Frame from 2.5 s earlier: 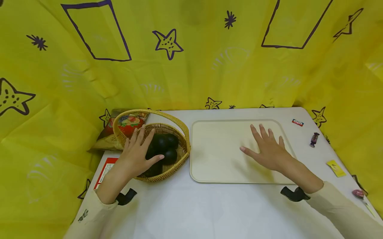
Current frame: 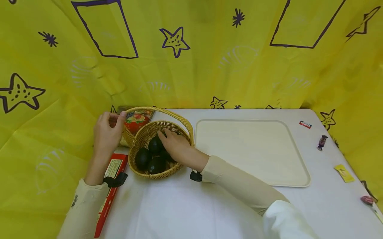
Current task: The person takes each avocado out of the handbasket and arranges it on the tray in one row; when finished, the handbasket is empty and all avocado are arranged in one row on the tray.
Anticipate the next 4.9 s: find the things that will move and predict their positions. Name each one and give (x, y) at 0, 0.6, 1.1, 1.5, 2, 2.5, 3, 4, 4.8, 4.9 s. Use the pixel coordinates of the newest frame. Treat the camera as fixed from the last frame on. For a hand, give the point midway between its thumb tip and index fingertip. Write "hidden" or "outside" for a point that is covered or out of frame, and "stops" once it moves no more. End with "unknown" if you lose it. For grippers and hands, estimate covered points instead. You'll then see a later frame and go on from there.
dark green avocado: (163, 138) (163, 138) (161, 138) (161, 137) (159, 137) (159, 147) (199, 156) (207, 143) (200, 143) (201, 143)
right hand: (166, 139) (166, 139) (166, 140) (166, 142) (163, 138) (166, 149) (206, 160) (211, 144) (203, 145) (203, 145)

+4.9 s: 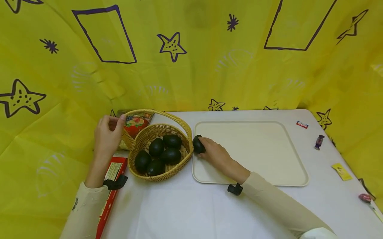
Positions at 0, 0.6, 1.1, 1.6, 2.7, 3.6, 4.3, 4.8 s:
right hand: (201, 147) (205, 147) (202, 151) (178, 162) (174, 156) (169, 154) stops

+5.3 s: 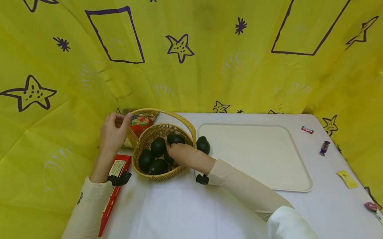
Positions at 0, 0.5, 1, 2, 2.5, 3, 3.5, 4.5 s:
dark green avocado: (169, 157) (168, 153) (172, 159) (225, 149) (221, 147) (218, 147) stops
right hand: (173, 156) (171, 155) (176, 160) (229, 150) (225, 148) (221, 148) (222, 148) (202, 157)

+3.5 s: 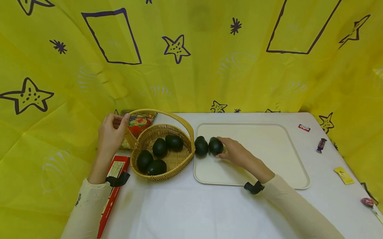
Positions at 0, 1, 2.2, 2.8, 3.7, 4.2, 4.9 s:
right hand: (220, 148) (200, 156) (171, 146) (174, 145) stops

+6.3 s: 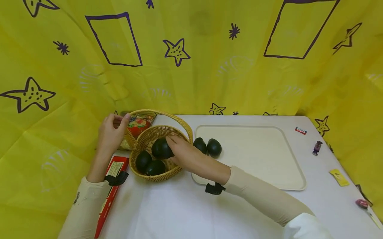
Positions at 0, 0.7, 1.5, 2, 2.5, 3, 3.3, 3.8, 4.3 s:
dark green avocado: (165, 148) (199, 155) (232, 148) (229, 147) stops
right hand: (170, 148) (204, 157) (238, 149) (234, 147) (234, 148) (234, 147) (227, 149) (204, 153) (176, 154)

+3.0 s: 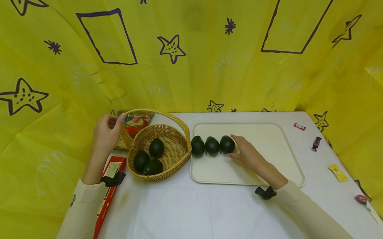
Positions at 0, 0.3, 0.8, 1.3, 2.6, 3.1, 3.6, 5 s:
right hand: (232, 145) (225, 147) (201, 152) (173, 154) (157, 152) (157, 150) (158, 151) (162, 151)

